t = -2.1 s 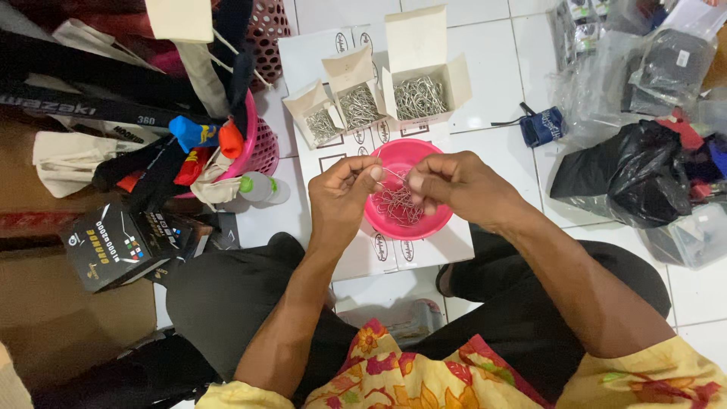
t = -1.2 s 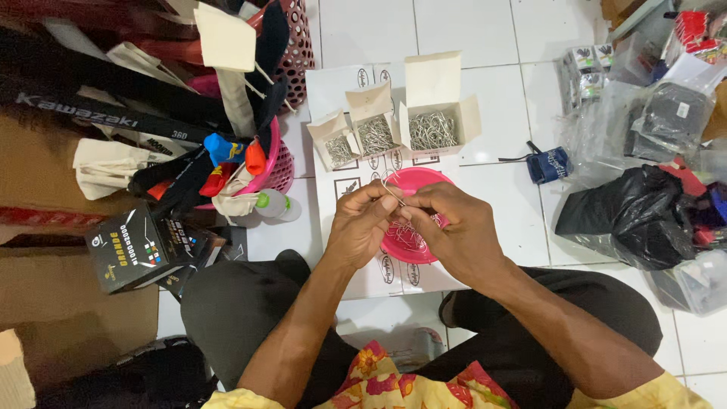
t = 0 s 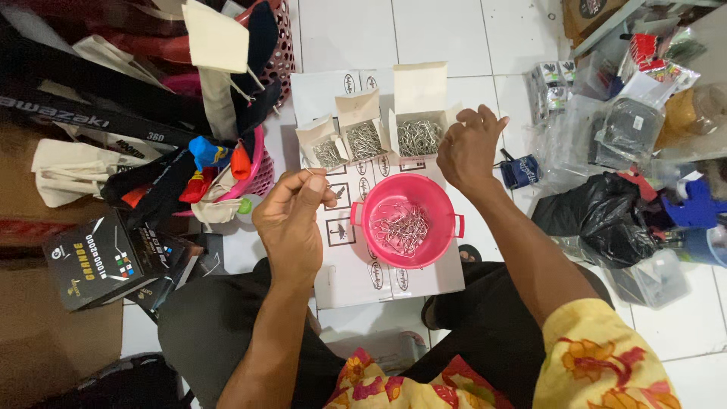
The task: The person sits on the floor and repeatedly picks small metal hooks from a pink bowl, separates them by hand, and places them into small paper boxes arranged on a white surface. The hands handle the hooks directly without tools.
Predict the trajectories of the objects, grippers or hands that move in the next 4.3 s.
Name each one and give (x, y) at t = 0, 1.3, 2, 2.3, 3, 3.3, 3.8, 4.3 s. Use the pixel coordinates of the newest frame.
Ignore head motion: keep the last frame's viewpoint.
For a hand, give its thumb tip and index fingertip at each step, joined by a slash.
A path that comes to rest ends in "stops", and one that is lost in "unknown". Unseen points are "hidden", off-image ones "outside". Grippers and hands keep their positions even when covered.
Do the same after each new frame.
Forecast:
silver fishing hook: (317, 176) (303, 172) (328, 181) (388, 201) (386, 193) (382, 186) stops
silver fishing hook: hidden hidden hidden (410, 207) (408, 203) (400, 193) (394, 203) (392, 202)
left hand: (318, 181)/(321, 177) (309, 182)/(313, 181) (332, 187)/(333, 183) (392, 205)/(392, 202) (388, 195)/(387, 188) (381, 196)/(387, 188) stops
right hand: (450, 142)/(451, 143) (402, 231)/(407, 222) (400, 206)/(393, 199) (417, 206)/(415, 208) (417, 211)/(417, 214) (408, 199)/(407, 196) (398, 211)/(398, 209) (401, 207)/(391, 205)

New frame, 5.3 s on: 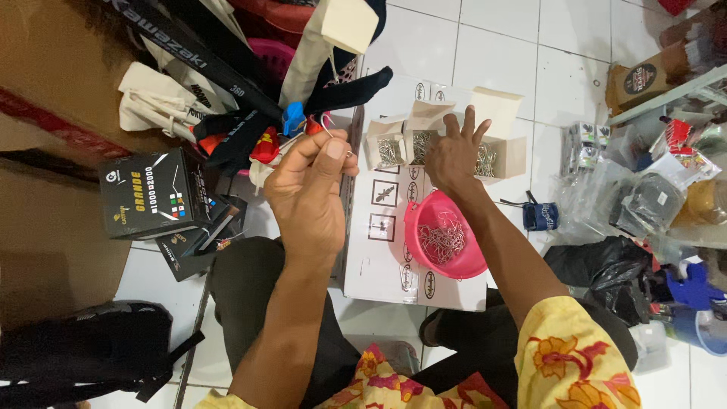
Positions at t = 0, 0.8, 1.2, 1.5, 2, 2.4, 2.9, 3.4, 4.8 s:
silver fishing hook: (332, 131) (355, 132) (372, 138) (387, 142) (431, 180) (458, 208) (469, 228) (470, 239) (446, 230)
tangled clump of metal hooks: (442, 241) (442, 241) (442, 241) (434, 240) (464, 235) (471, 235) (481, 247) (483, 243) (462, 238)
left hand: (338, 147)/(339, 135) (361, 147)/(361, 137) (380, 152)/(377, 142) (393, 153)/(389, 145) (436, 185)/(433, 184) (460, 213)/(462, 207) (472, 231)/(473, 228) (478, 239)/(479, 235) (448, 232)/(451, 231)
right hand: (432, 150)/(434, 147) (450, 241)/(450, 229) (445, 240)/(436, 232) (442, 237)/(441, 233) (476, 227)/(468, 227) (483, 224)/(476, 224) (494, 220)/(486, 215) (497, 213)/(488, 208) (483, 231)/(477, 232)

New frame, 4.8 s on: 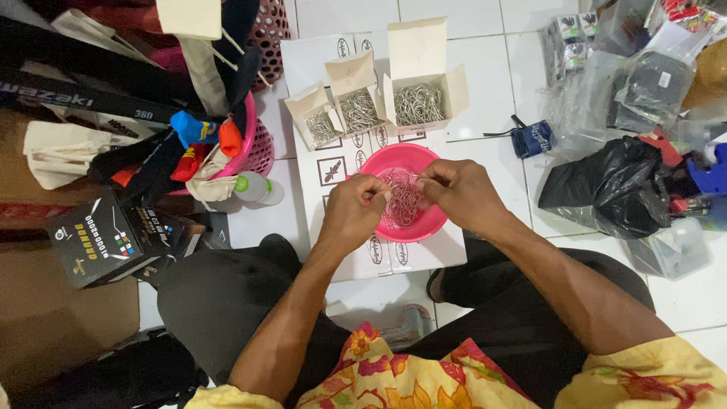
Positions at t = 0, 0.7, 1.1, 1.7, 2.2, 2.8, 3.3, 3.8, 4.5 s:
silver fishing hook: (385, 194) (383, 169) (383, 165) (392, 172) (345, 155) (305, 152) (296, 146) (290, 147) (289, 149)
tangled clump of metal hooks: (401, 199) (392, 204) (392, 204) (392, 204) (392, 204) (392, 204) (384, 201) (384, 193) (380, 196)
silver fishing hook: hidden (399, 174) (394, 168) (399, 178) (448, 104) hidden hidden hidden hidden
left hand: (388, 196)/(391, 194) (385, 169)/(386, 163) (381, 170)/(384, 163) (399, 183)/(395, 175) (344, 157)/(345, 154) (306, 153)/(309, 159) (301, 154)/(304, 156) (294, 153)/(295, 153) (300, 159)/(300, 161)
right hand: (421, 185)/(417, 188) (406, 197)/(401, 200) (403, 187)/(404, 189) (404, 194)/(402, 195) (461, 116)/(458, 117) (442, 102)/(450, 103) (406, 211)/(394, 203) (406, 174)/(398, 172) (398, 194)/(390, 190)

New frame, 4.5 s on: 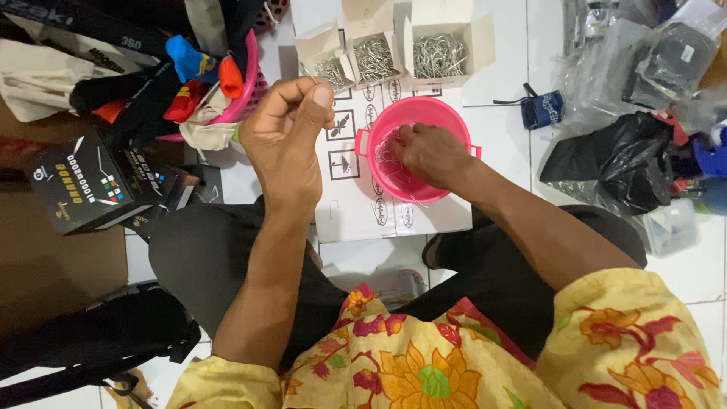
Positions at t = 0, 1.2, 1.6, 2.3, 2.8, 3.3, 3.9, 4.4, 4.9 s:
silver fishing hook: (315, 82) (312, 76) (318, 99) (404, 145) (394, 124) (217, 64) (83, 82) (114, 85) (231, 66)
tangled clump of metal hooks: (393, 153) (405, 148) (402, 147) (412, 148) (407, 147) (407, 149) (407, 149) (407, 149) (394, 151)
left hand: (327, 93)/(325, 98) (323, 89)/(323, 85) (324, 105)/(323, 103) (409, 151)/(411, 144) (398, 131)/(400, 124) (229, 68)/(231, 61) (102, 98)/(113, 80) (118, 101)/(135, 80) (241, 76)/(243, 71)
right hand: (411, 153)/(403, 149) (426, 187)/(425, 193) (420, 170)/(413, 178) (427, 160)/(421, 151) (418, 150)/(420, 148) (400, 118)/(402, 119) (340, 66)/(344, 65) (345, 81)/(348, 88) (417, 160)/(399, 139)

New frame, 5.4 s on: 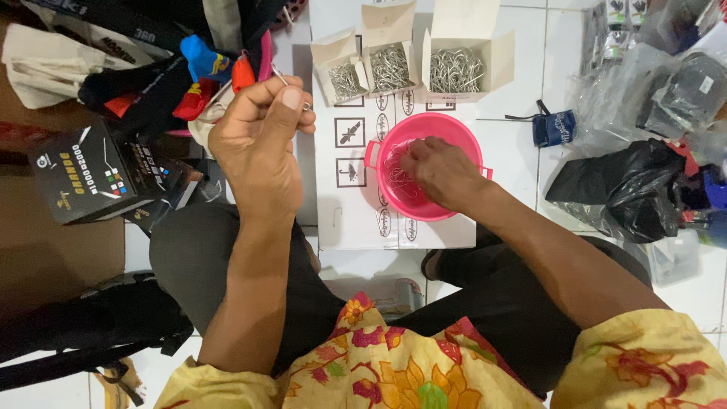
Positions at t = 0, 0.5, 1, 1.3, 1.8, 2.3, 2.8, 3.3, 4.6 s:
silver fishing hook: (284, 83) (286, 87) (363, 120) (377, 122) (416, 148) (427, 162) (426, 157) (413, 136) (431, 149)
tangled clump of metal hooks: (401, 168) (405, 164) (413, 162) (418, 162) (427, 160) (428, 164) (425, 169) (421, 167) (410, 171)
left hand: (292, 94)/(294, 83) (293, 98)/(296, 89) (367, 124)/(365, 121) (379, 127)/(379, 128) (417, 157)/(420, 152) (429, 165)/(428, 158) (429, 161)/(428, 155) (415, 143)/(418, 138) (433, 159)/(437, 157)
right hand: (420, 169)/(410, 161) (425, 166)/(423, 165) (430, 167)/(427, 169) (436, 168)/(426, 162) (450, 168)/(446, 166) (446, 164)/(446, 160) (446, 160)/(443, 158) (441, 175)/(437, 176) (443, 166)/(447, 164)

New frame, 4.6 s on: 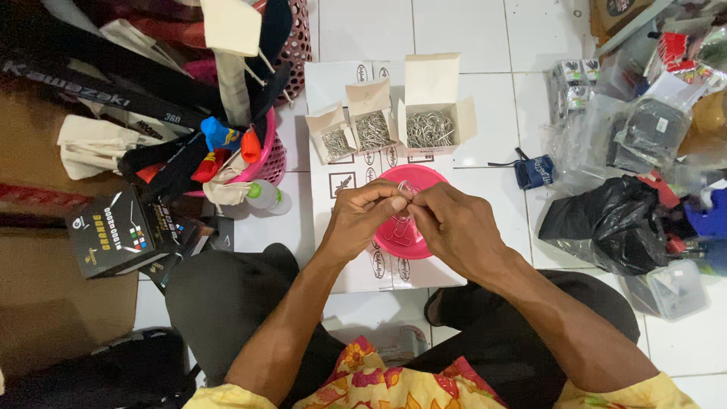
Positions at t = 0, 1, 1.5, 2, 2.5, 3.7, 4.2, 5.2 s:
silver fishing hook: (403, 193) (193, 142) (157, 150) (172, 146) (248, 145) (370, 185) (411, 203) (400, 191)
tangled clump of metal hooks: (403, 231) (403, 231) (403, 231) (403, 231) (392, 214) (398, 218) (416, 216) (409, 218)
left hand: (405, 201)/(409, 199) (198, 152)/(210, 143) (161, 162)/(176, 150) (173, 158)/(190, 147) (252, 152)/(261, 146) (369, 191)/(376, 188) (411, 208)/(413, 203) (401, 194)/(403, 194)
right hand: (415, 207)/(417, 205) (401, 184)/(400, 185) (375, 131)/(381, 130) (384, 122)/(386, 121) (397, 210)/(388, 197) (420, 206)/(414, 206) (428, 208)/(425, 207) (416, 224)/(411, 218)

